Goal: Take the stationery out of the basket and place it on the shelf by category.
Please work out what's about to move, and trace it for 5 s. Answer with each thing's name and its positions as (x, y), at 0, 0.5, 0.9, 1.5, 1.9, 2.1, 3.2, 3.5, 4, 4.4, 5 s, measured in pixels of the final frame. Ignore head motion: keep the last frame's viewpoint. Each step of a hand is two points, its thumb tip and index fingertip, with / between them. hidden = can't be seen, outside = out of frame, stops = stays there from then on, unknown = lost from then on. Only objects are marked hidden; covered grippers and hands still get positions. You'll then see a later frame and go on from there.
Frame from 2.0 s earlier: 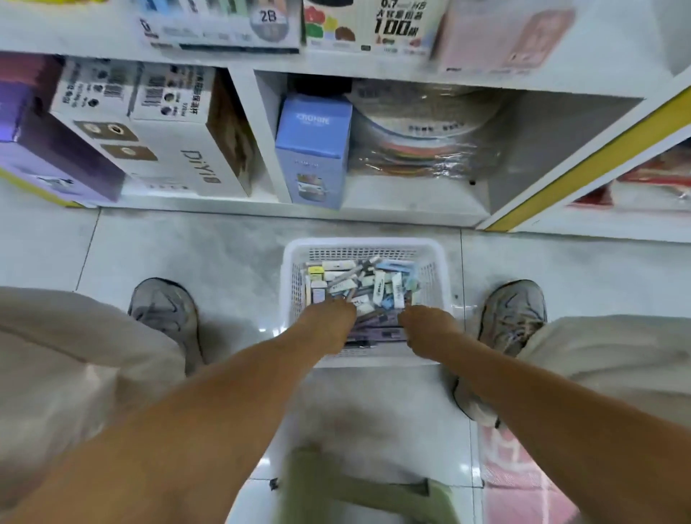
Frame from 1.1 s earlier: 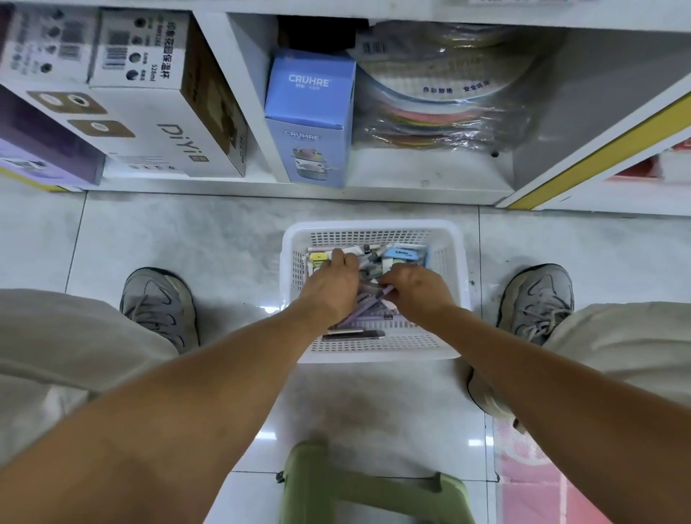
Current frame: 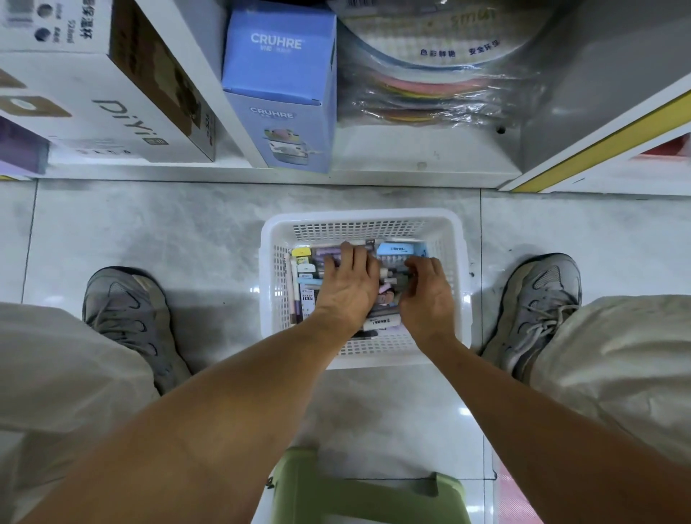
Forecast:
bunch of pens and erasers: (385, 284) (378, 272) (372, 270) (328, 268) (322, 234) hidden hidden hidden hidden hidden hidden
pale blue pen: hidden hidden hidden (388, 269) (437, 228) (538, 102) hidden hidden hidden hidden hidden
pink pencil lead case: hidden hidden (381, 258) (339, 242) (348, 163) hidden hidden hidden hidden hidden hidden
left hand: (347, 299)/(362, 257) (354, 295)/(358, 263) (375, 297)/(376, 282) (341, 292)/(340, 280) (347, 277)/(347, 241) (334, 159)/(342, 92) unknown
right hand: (415, 288)/(409, 265) (405, 282)/(408, 249) (408, 272)/(398, 246) (421, 265)/(422, 261) (484, 209)/(480, 171) outside unknown

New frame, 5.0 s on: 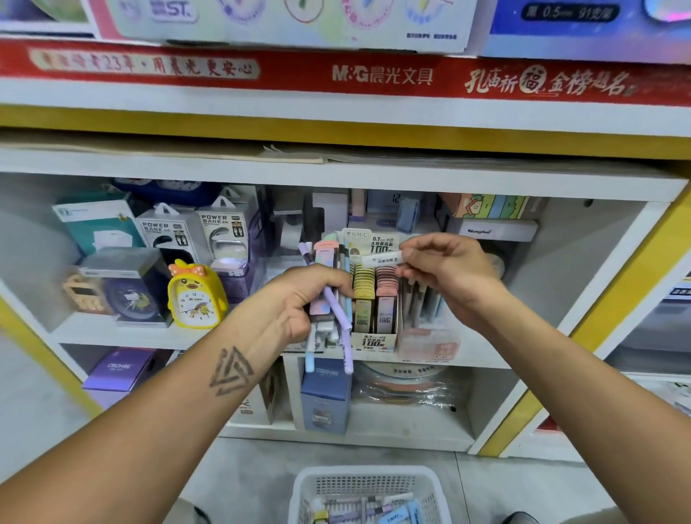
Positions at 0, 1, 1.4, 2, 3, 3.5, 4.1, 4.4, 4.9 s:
bunch of pens and erasers: (328, 300) (202, 297) (196, 305) (206, 310) (361, 304) (392, 313) (398, 310) (393, 307) (386, 307)
white eraser: (382, 259) (286, 281) (281, 269) (276, 296) hidden hidden hidden hidden hidden
light blue pen: hidden hidden hidden hidden (441, 279) (449, 296) (449, 303) hidden hidden
purple pen: (347, 337) (256, 337) (220, 337) (229, 341) (383, 335) (412, 338) (417, 333) (417, 322) (439, 286)
purple pen: (330, 297) (209, 296) (200, 303) (211, 306) (361, 302) (392, 313) (396, 311) (394, 307) (388, 308)
pink pencil lead case: (324, 266) (192, 263) (186, 271) (198, 273) (354, 273) (385, 281) (390, 279) (387, 278) (380, 277)
left hand: (347, 300)/(343, 289) (224, 296)/(220, 291) (218, 303)/(210, 299) (228, 305)/(226, 298) (386, 302)/(391, 289) (411, 313)/(415, 306) (418, 310)/(424, 301) (415, 307)/(425, 296) (407, 310)/(411, 302)
right hand: (404, 257)/(401, 252) (297, 264)/(297, 258) (289, 259)/(285, 253) (289, 288)/(279, 292) (450, 238)/(450, 235) (453, 269)/(457, 265) (437, 261)/(437, 270) (429, 265)/(429, 273) (442, 254)/(438, 253)

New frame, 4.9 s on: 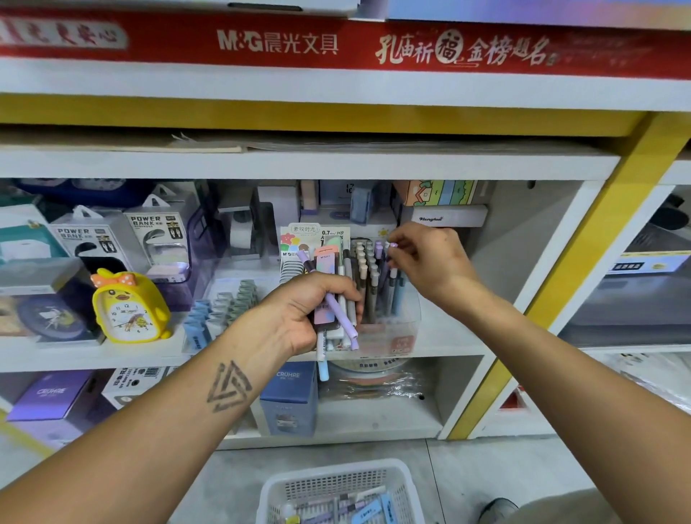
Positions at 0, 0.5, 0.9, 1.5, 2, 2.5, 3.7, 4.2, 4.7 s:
bunch of pens and erasers: (333, 306) (332, 307) (337, 309) (323, 304) (318, 307) (320, 308) (332, 305) stops
grey pen: (348, 294) (350, 293) (356, 297) (374, 265) (381, 292) (370, 307) hidden hidden hidden
purple pen: (335, 307) (334, 311) (338, 313) (328, 299) (325, 302) (327, 303) (351, 291) (396, 265) (385, 285)
pink pencil lead case: (325, 274) (325, 276) (332, 279) (316, 276) (312, 282) (314, 282) (326, 283) (313, 280) (316, 281)
left hand: (355, 308)/(358, 299) (356, 310)/(358, 298) (363, 312)/(365, 300) (350, 296)/(351, 289) (346, 302)/(344, 291) (347, 302)/(347, 291) (366, 304)/(357, 298) (349, 291)/(351, 283) (354, 300)/(354, 292)
right hand: (392, 246)/(388, 244) (382, 255)/(380, 252) (377, 250)/(372, 245) (400, 230)/(403, 222) (383, 276)/(384, 264) (369, 282)/(369, 280) (356, 248)/(363, 250) (401, 234)/(402, 223) (389, 261)/(392, 257)

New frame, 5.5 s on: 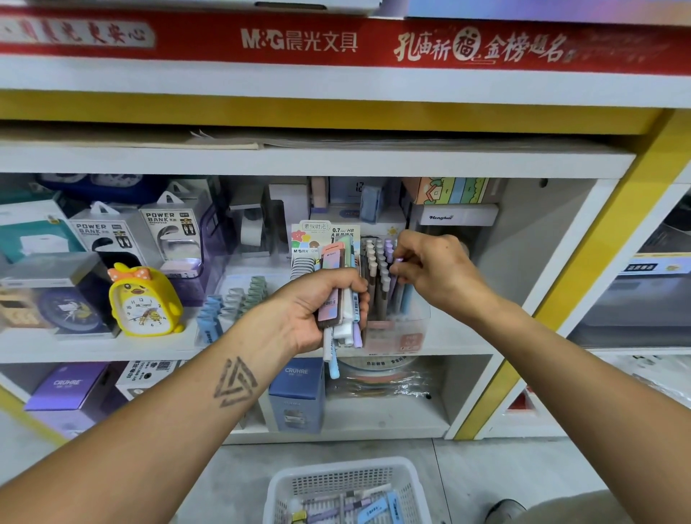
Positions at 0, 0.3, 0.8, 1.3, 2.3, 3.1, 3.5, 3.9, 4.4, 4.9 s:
bunch of pens and erasers: (340, 301) (341, 302) (345, 301) (344, 302) (348, 297) (343, 303) (344, 306) (281, 303) (175, 302) (153, 303)
light blue pen: hidden hidden (362, 280) (398, 267) (413, 295) hidden hidden hidden hidden hidden
green eraser: hidden hidden (357, 247) (358, 256) (355, 249) (360, 249) (367, 254) (342, 237) (261, 288) (259, 256)
pink pencil lead case: (330, 279) (331, 279) (336, 280) (334, 281) (336, 279) (332, 279) (336, 282) (270, 281) (153, 280) (130, 283)
left hand: (365, 298)/(368, 292) (367, 299)/(371, 292) (373, 300)/(381, 290) (373, 298)/(377, 294) (373, 291)/(372, 283) (370, 296)/(386, 289) (370, 306)/(388, 296) (306, 299)/(312, 288) (191, 288)/(189, 275) (171, 289)/(159, 280)
right hand: (396, 266)/(400, 265) (400, 261)/(390, 257) (374, 246)/(370, 244) (423, 224)/(420, 224) (415, 272)/(415, 276) (365, 267)/(362, 257) (360, 257)/(365, 261) (340, 243)/(344, 220) (283, 278)/(276, 271) (278, 241)/(261, 240)

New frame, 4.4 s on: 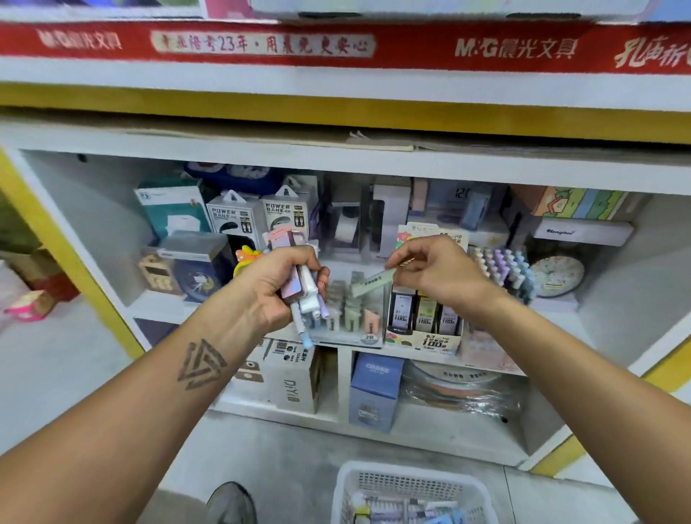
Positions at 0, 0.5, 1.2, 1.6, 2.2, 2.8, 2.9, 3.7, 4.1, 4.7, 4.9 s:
bunch of pens and erasers: (301, 286) (285, 286) (294, 289) (303, 289) (290, 294) (275, 291) (275, 292) (302, 300) (360, 305) (402, 300) (407, 301)
green eraser: (373, 283) (367, 253) (354, 271) hidden hidden hidden hidden hidden hidden hidden hidden
white eraser: hidden hidden (309, 258) (328, 260) (340, 258) (340, 265) (341, 273) hidden hidden hidden hidden
pink pencil lead case: (286, 265) (264, 265) (274, 266) (285, 268) (275, 270) (257, 270) (255, 270) (291, 278) (367, 273) (472, 283) (463, 294)
left hand: (316, 276)/(315, 263) (299, 275)/(293, 265) (313, 278)/(313, 267) (324, 280)/(330, 271) (309, 286)/(312, 279) (293, 281)/(288, 273) (292, 281)/(288, 274) (341, 286)/(336, 284) (390, 268)/(393, 274) (422, 263)/(424, 273) (434, 265)/(434, 277)
right hand: (395, 276)/(389, 269) (388, 240)/(370, 238) (361, 259)/(342, 251) (344, 251)/(335, 240) (357, 251)/(347, 235) (353, 253)/(347, 248) (349, 263)/(343, 259) (310, 231)/(316, 246) (366, 251)/(372, 253) (470, 270)/(473, 256) (462, 277)/(460, 269)

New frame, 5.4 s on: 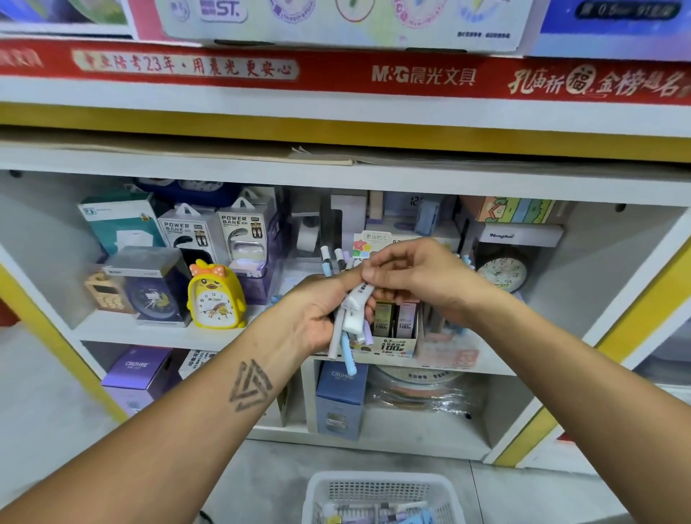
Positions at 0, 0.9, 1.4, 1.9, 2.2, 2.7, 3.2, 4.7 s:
bunch of pens and erasers: (348, 311) (251, 293) (243, 296) stops
white eraser: (360, 294) (298, 273) (306, 257) (299, 281) stops
left hand: (375, 265)/(376, 282) (266, 248)/(270, 260) (249, 259)/(255, 269) (247, 263)/(255, 272) (249, 262)/(260, 270) (246, 261)/(255, 271) (245, 261)/(255, 269) (244, 255)/(255, 262)
right hand: (365, 278)/(366, 272) (311, 259)/(299, 252) (312, 251)/(307, 246) (306, 277)/(298, 273) (308, 274)/(299, 272) (302, 279)/(297, 273) (303, 276)/(297, 271) (298, 278)/(291, 274)

